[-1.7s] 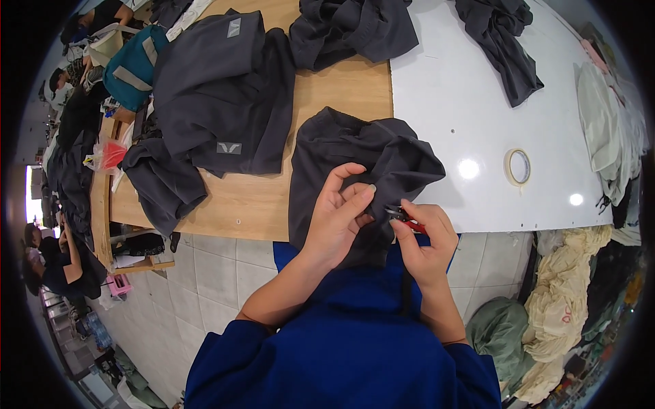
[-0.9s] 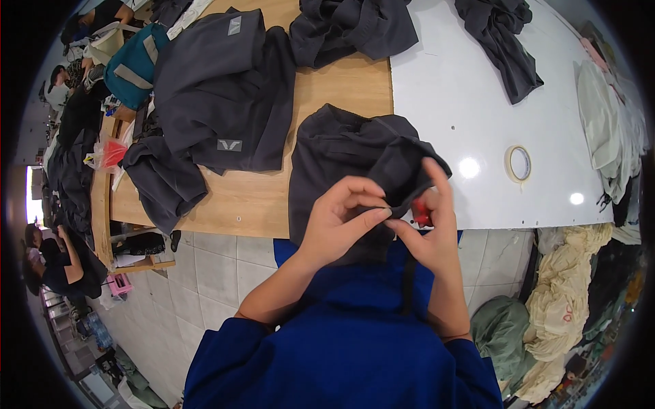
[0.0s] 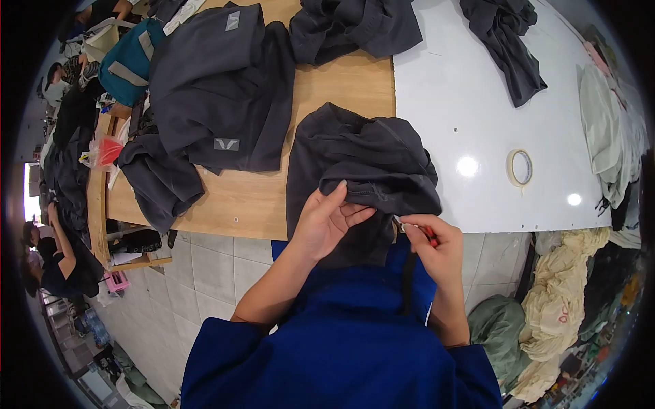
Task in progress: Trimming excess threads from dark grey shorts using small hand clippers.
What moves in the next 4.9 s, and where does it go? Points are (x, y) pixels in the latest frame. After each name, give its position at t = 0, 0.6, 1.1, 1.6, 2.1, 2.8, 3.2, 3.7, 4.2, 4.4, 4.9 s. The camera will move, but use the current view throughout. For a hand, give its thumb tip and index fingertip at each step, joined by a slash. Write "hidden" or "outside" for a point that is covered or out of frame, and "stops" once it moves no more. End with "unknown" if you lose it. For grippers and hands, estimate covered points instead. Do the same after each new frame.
red thread clippers: (426, 233) (426, 274) (423, 215) (417, 220) (418, 223) (415, 223) (423, 225) (416, 224) (424, 226) (420, 225) (424, 236)
left hand: (345, 187)/(361, 182) (372, 199)/(372, 183) (373, 196)/(371, 183) (375, 198)/(376, 186) (377, 201)/(374, 187) (379, 206)/(372, 189) (379, 206)/(372, 188) (382, 206)/(373, 188) (378, 210)/(371, 188) (379, 213)/(372, 187) (373, 207)/(366, 188)
right hand: (401, 235)/(407, 213) (389, 267)/(411, 233) (412, 221)/(425, 197) (408, 226)/(418, 201) (409, 229)/(420, 204) (410, 224)/(419, 205) (412, 225)/(425, 204) (407, 226)/(420, 203) (408, 228)/(420, 202) (407, 228)/(415, 203) (399, 228)/(409, 217)

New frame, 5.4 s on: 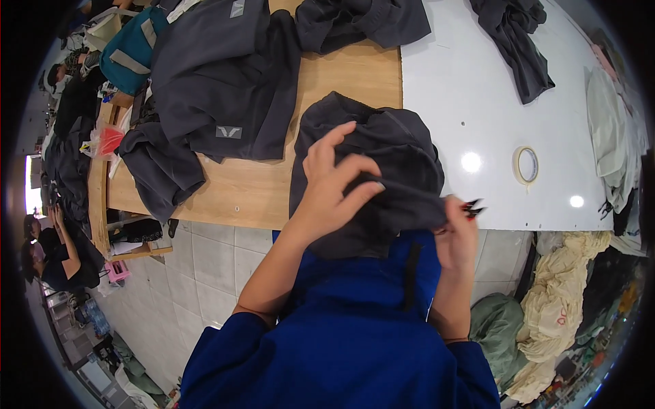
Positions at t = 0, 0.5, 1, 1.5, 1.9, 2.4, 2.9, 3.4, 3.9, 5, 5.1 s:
dark grey shorts: (377, 164) (389, 178) (318, 156) (323, 153) (304, 156) (361, 166) (364, 171) (349, 184) (358, 179) (373, 169) (373, 169)
red thread clippers: (470, 211) (445, 209) (512, 159) (460, 179) (373, 178) (463, 171) (453, 176) (434, 172) (488, 189) (408, 225) (408, 226)
left hand: (367, 177)/(367, 165) (321, 159)/(322, 154) (258, 144)/(269, 119) (350, 222)/(356, 195) (327, 205)/(327, 185) (363, 202)/(359, 192) (348, 197)/(346, 189) (331, 231)/(325, 235) (362, 217)/(356, 207) (364, 209)/(365, 189) (365, 209)/(365, 188)
right hand: (460, 194)/(451, 197) (432, 195)/(432, 176) (497, 140)/(487, 137) (445, 172)/(438, 162) (372, 176)/(368, 166) (448, 167)/(441, 167) (445, 170)/(443, 155) (425, 168)/(420, 160) (473, 179)/(473, 162) (398, 223)/(405, 209) (397, 223)/(405, 209)

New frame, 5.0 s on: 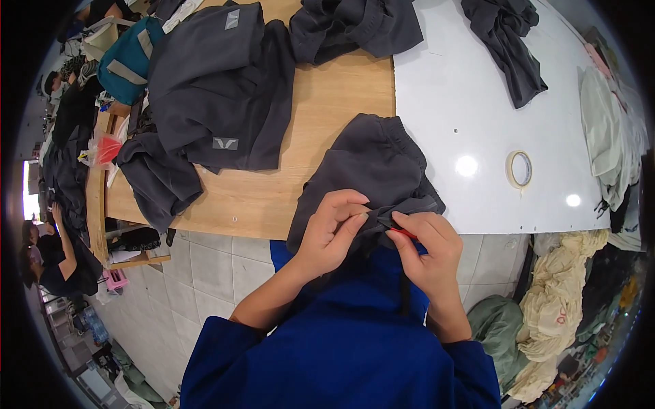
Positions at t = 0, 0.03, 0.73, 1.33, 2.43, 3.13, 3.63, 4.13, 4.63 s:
red thread clippers: (403, 233) (403, 233) (421, 232) (409, 216) (402, 240) (420, 217) (418, 244) (415, 242) (428, 242)
left hand: (360, 218)/(361, 199) (360, 218)/(361, 198) (359, 216)/(357, 194) (364, 215)/(357, 185) (372, 214)/(357, 176) (389, 227)/(386, 190) (383, 219)/(384, 201) stops
right hand: (393, 231)/(399, 217) (393, 231)/(399, 217) (401, 230)/(409, 216) (389, 215)/(398, 197) (393, 233)/(402, 213) (403, 215)/(399, 195) (398, 237)/(414, 211) (399, 233)/(412, 215) (403, 234)/(419, 213)

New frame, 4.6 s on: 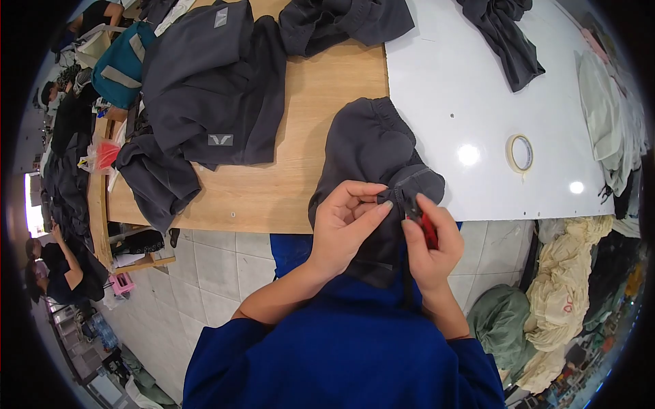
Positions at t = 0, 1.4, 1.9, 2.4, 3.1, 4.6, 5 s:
dark grey shorts: (374, 172) (385, 167) (382, 170) (382, 170) (387, 167) (382, 160) (383, 161)
red thread clippers: (427, 228) (402, 222) (381, 233) (401, 226) (449, 227) (412, 216) (410, 222)
left hand: (383, 210)/(381, 191) (364, 227)/(357, 227) (340, 253)/(342, 257) (227, 189)/(224, 168) (369, 211)/(363, 235) (346, 197)/(336, 182) (348, 200)/(336, 185)
right hand: (401, 221)/(415, 198) (400, 223)/(401, 190) (373, 239)/(372, 218) (375, 241)/(387, 208) (442, 212)/(424, 194) (391, 226)/(405, 197) (390, 223)/(402, 197)

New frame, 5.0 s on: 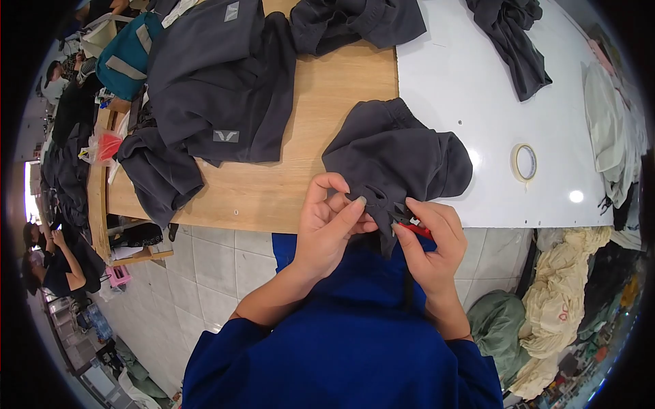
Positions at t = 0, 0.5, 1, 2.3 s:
red thread clippers: (417, 228) (415, 234) (415, 231) (419, 298)
left hand: (357, 204)/(345, 188) (357, 203)/(348, 194) (360, 202)/(351, 193) (366, 217)/(366, 206)
right hand: (397, 228)/(411, 203) (396, 228)/(410, 204) (396, 227)/(409, 204) (388, 260)/(394, 251)

